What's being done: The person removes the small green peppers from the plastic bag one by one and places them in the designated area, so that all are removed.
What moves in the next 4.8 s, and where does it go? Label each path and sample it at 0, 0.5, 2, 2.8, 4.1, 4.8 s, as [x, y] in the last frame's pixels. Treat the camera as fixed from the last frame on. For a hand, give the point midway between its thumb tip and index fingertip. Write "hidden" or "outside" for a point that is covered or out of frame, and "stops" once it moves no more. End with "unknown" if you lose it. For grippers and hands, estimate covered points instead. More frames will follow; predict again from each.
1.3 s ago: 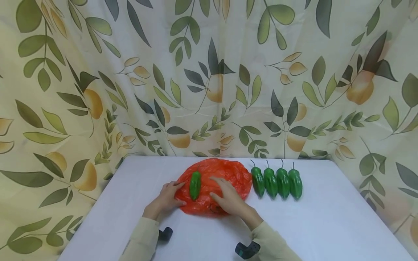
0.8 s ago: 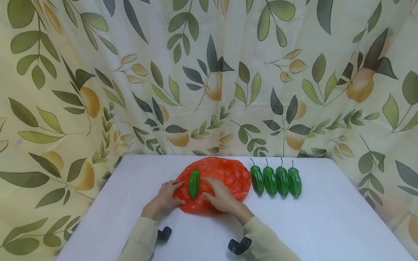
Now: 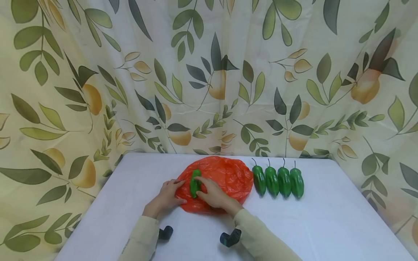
small green pepper: [195, 183] [195, 183] [205, 179] [223, 179] [263, 168] [296, 164]
right hand: [203, 184] [201, 184] [209, 182] [227, 183] [268, 173] [299, 167]

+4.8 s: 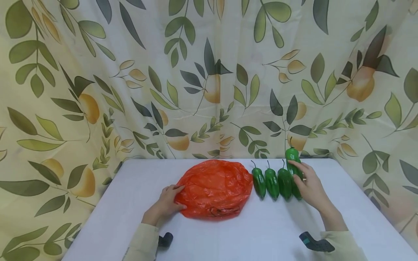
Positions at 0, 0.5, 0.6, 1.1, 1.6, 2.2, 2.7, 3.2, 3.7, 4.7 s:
small green pepper: [295, 165] [306, 166] [306, 168] [313, 177] [311, 184] stops
left hand: [193, 196] [194, 196] [194, 196] [194, 196] [194, 196] [193, 196] [194, 196] [194, 195] [193, 192] [192, 185]
right hand: [298, 168] [310, 169] [311, 171] [317, 177] [318, 182] [318, 181] [319, 179] [314, 171] [305, 165] [291, 167]

